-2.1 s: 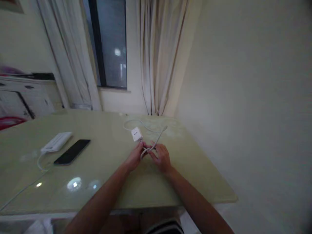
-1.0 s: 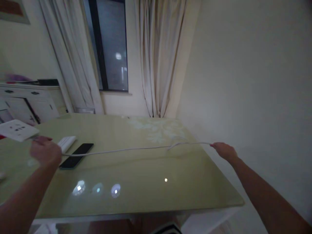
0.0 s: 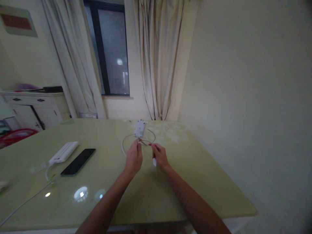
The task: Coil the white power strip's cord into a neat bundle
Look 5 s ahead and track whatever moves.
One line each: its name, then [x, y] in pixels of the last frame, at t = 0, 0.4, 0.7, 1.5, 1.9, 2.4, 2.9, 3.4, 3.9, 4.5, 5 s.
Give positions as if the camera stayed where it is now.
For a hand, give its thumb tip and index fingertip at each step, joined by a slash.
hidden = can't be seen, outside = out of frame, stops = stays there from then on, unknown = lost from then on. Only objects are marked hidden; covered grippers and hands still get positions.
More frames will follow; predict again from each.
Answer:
white power strip with cord: [140, 129] [143, 145] [144, 147] [145, 150] [142, 150] [147, 149] [149, 149] [142, 154] [140, 156] [152, 154] [153, 160]
left hand: [140, 144]/[142, 141] [147, 150]/[149, 145] [145, 155]/[147, 152] [151, 160]/[148, 158] [138, 150]/[134, 156] [146, 154]/[141, 142] [147, 155]/[147, 143] [124, 160]/[124, 158] [77, 166]/[83, 162] [142, 148]/[140, 147] [148, 153]/[148, 149]
right hand: [152, 144]/[149, 147] [151, 156]/[146, 152] [150, 156]/[146, 154] [148, 159]/[147, 144] [152, 151]/[149, 146] [151, 153]/[148, 149] [150, 155]/[148, 155] [158, 150]/[160, 152] [208, 141]/[210, 145] [160, 139]/[160, 143] [150, 149]/[152, 151]

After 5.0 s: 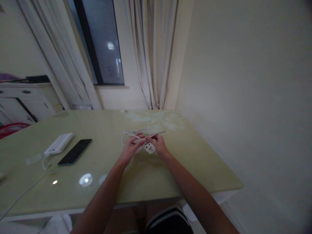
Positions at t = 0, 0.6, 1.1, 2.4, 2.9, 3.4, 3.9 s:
white power strip with cord: [150, 148] [143, 141] [132, 156] [132, 136] [140, 137] [133, 133] [127, 129]
left hand: [144, 141]/[145, 138] [141, 145]/[142, 144] [135, 148]/[142, 144] [134, 138]/[128, 139] [137, 139]/[135, 139] [133, 136]/[128, 138] [128, 138]/[126, 138]
right hand: [146, 137]/[149, 139] [146, 148]/[145, 143] [149, 141]/[150, 133] [137, 156]/[136, 153] unknown

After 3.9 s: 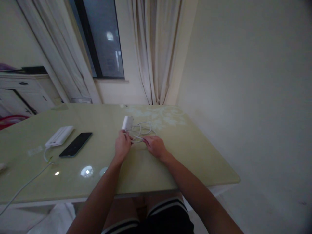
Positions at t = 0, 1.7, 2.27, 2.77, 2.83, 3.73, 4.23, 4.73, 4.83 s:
white power strip with cord: [127, 124] [141, 124] [139, 131] [131, 139] [131, 139] [135, 151] [145, 153] [145, 148] [145, 148]
left hand: [129, 133]/[127, 132] [143, 141]/[133, 127] unknown
right hand: [143, 141]/[142, 139] [146, 137]/[146, 136] [142, 141]/[142, 139] [137, 146]/[138, 144] [137, 146]/[139, 144] [139, 143]/[137, 140] [146, 136]/[147, 134] [148, 134]/[149, 134] [148, 134]/[149, 135]

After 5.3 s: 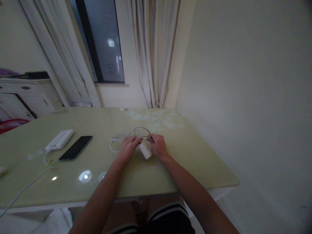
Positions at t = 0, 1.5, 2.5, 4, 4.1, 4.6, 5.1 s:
white power strip with cord: [145, 150] [80, 133] [130, 124] [128, 130] [129, 130] [134, 130] [132, 129]
left hand: [138, 143]/[142, 139] [98, 133]/[98, 135] [129, 126]/[131, 129] [127, 133]/[126, 132] [128, 133]/[126, 132] [129, 133]/[131, 134] [131, 132]/[131, 131]
right hand: [147, 138]/[148, 138] [171, 136]/[170, 136] [157, 131]/[154, 133] [154, 135]/[156, 132] [154, 135]/[157, 132] [155, 135]/[157, 132] [140, 150]/[140, 141]

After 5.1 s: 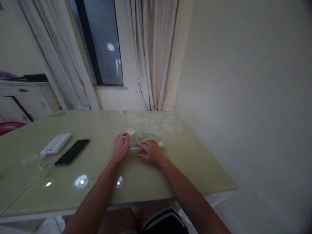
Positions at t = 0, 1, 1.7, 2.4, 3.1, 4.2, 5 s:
white power strip with cord: [130, 133] [136, 132] [132, 131] [90, 134] [89, 134] [135, 128] [135, 129]
left hand: [128, 135]/[129, 135] [129, 136]/[133, 139] [143, 147]/[144, 145] [136, 141]/[138, 136] [122, 142]/[124, 134] [130, 139]/[131, 139] [138, 143]/[137, 138]
right hand: [138, 153]/[138, 145] [139, 152]/[139, 143] [148, 145]/[148, 137] [142, 149]/[140, 144] [142, 149]/[140, 145] [158, 141]/[159, 139] [151, 137]/[150, 137]

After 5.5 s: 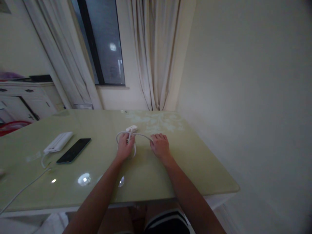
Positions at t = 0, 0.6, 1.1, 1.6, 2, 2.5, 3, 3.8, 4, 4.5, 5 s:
white power strip with cord: [132, 129] [127, 128] [122, 129] [121, 130] [122, 129] [124, 132] [123, 132] [122, 132] [125, 132] [125, 132] [133, 131]
left hand: [133, 137]/[134, 136] [130, 137]/[131, 131] [132, 138]/[134, 130] [128, 136]/[129, 133] [138, 144]/[140, 137] [145, 149]/[148, 141] [141, 142]/[141, 139] [146, 148]/[148, 144] [149, 152]/[150, 148] [131, 141]/[132, 139] [134, 141]/[132, 147]
right hand: [150, 142]/[149, 139] [147, 141]/[150, 145] [145, 143]/[147, 147] [152, 135]/[153, 137] [158, 132]/[161, 133] [147, 145]/[149, 139] [146, 141]/[147, 136] [146, 140]/[147, 136] [149, 137]/[148, 136] [161, 134]/[156, 132] [167, 130]/[168, 128]

